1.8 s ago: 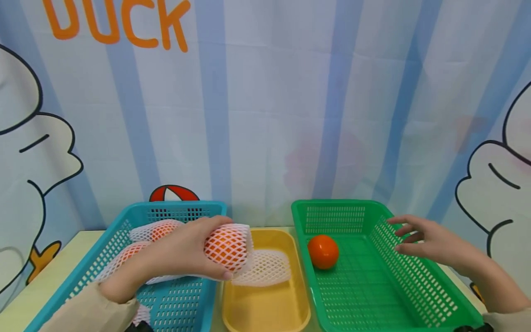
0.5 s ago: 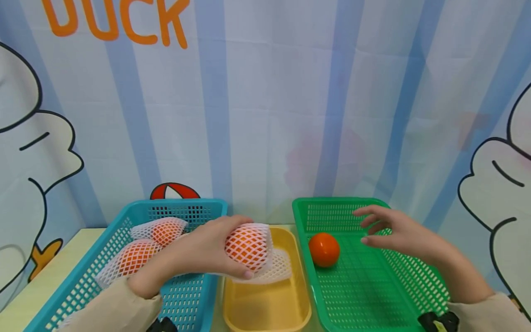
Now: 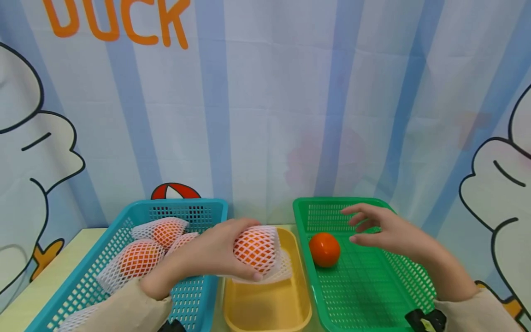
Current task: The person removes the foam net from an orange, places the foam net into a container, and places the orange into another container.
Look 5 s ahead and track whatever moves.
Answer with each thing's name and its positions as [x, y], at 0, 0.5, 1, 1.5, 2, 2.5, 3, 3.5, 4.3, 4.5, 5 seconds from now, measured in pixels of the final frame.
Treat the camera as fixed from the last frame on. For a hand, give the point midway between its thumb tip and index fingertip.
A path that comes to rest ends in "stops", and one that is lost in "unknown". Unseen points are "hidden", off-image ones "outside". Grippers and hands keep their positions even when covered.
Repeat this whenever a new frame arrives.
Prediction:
orange: [255, 250] [265, 247] [278, 241] [285, 240] [286, 238] [286, 232] [291, 223] [293, 224] [303, 230] [308, 230] [312, 224]
white foam net: [257, 250] [268, 247] [282, 241] [289, 240] [288, 238] [287, 231] [289, 223] [289, 223] [274, 228] stops
left hand: [263, 242] [273, 238] [286, 233] [292, 231] [292, 231] [292, 225] [296, 218] [295, 221] [274, 221] [270, 218] [267, 218]
right hand: [338, 220] [330, 221] [316, 225] [305, 232] [297, 228] [294, 221] [290, 214] [293, 214] [294, 217] [299, 216] [305, 212]

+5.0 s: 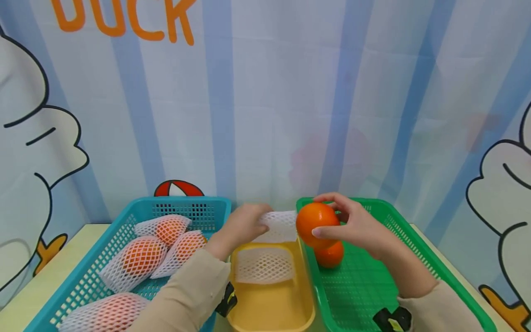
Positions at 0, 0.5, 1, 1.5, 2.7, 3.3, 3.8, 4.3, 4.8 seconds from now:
orange: [317, 225] [325, 221] [335, 223] [356, 231] [362, 250] stops
white foam net: [276, 227] [278, 247] [274, 262] [268, 271] [265, 300] stops
left hand: [271, 218] [272, 239] [272, 245] [267, 242] [251, 236] [234, 236] [222, 238] [207, 241] [180, 253]
right hand: [310, 212] [317, 209] [324, 209] [342, 217] [344, 237] [342, 235] [340, 226] [360, 214] [396, 226]

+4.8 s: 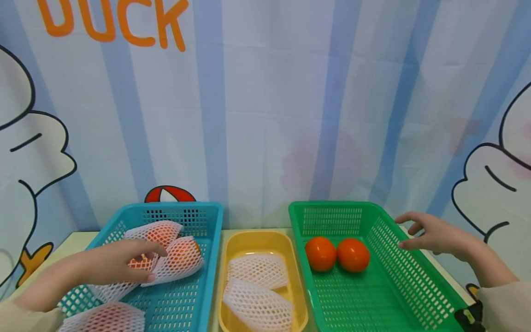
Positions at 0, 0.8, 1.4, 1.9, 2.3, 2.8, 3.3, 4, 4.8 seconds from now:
orange: [109, 320] [109, 320] [109, 320] [109, 320] [109, 321] [109, 323] [111, 321] [115, 304] [118, 295]
white foam net: [105, 319] [105, 319] [105, 319] [105, 319] [109, 320] [114, 322] [116, 319] [120, 304] [123, 295]
left hand: [171, 260] [144, 285] [139, 296] unknown
right hand: [386, 228] [403, 249] [406, 258] [412, 264] [413, 263] [410, 261] [412, 263] stops

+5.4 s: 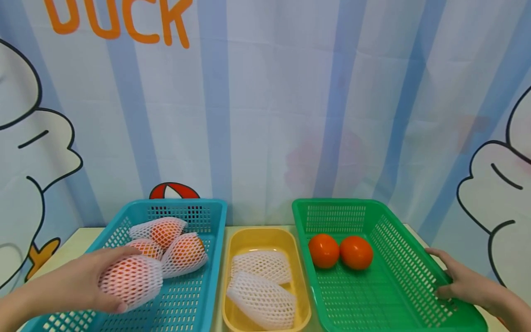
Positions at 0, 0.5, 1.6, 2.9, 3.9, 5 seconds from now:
orange: [125, 281] [131, 279] [147, 270] [161, 264] [167, 259] [184, 253]
white foam net: [132, 281] [137, 279] [153, 270] [167, 264] [174, 259] [191, 253]
left hand: [146, 266] [154, 265] [170, 258] [180, 251] [186, 248] [202, 244]
right hand: [417, 262] [418, 262] [417, 261] [418, 250] [408, 236] [389, 228]

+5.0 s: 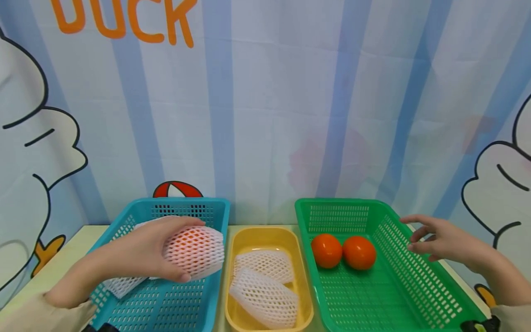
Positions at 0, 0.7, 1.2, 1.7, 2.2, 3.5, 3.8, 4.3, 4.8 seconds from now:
orange: [187, 252] [197, 248] [201, 247] [207, 245] [215, 244] [242, 246] [248, 247] [260, 251] [273, 250]
white foam net: [194, 252] [203, 248] [207, 247] [213, 245] [221, 244] [248, 246] [254, 247] [265, 251] [279, 250]
left hand: [206, 243] [214, 238] [218, 238] [222, 235] [229, 235] [253, 236] [258, 237] [267, 242] [278, 241]
right hand: [392, 229] [379, 224] [373, 222] [364, 220] [355, 222] [332, 225] [327, 228] [319, 231] [312, 241]

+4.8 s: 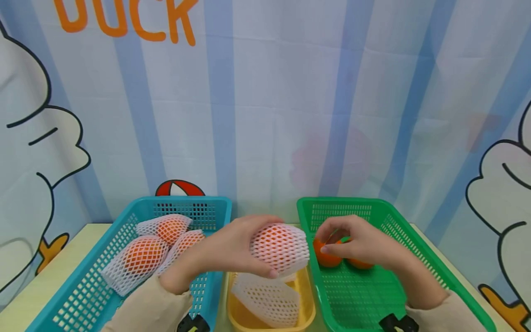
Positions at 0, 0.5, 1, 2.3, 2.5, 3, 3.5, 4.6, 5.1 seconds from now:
orange: [275, 249] [280, 248] [285, 243] [290, 226] [292, 226] [301, 225] [304, 225] [324, 222] [326, 231]
white foam net: [280, 249] [286, 248] [290, 243] [291, 226] [292, 226] [290, 227] [289, 228] [269, 241] [269, 255]
left hand: [280, 240] [286, 239] [291, 236] [293, 220] [293, 220] [283, 220] [278, 218] [258, 231] [259, 239]
right hand: [314, 240] [306, 240] [299, 230] [291, 217] [293, 216] [299, 215] [301, 214] [318, 209] [316, 219]

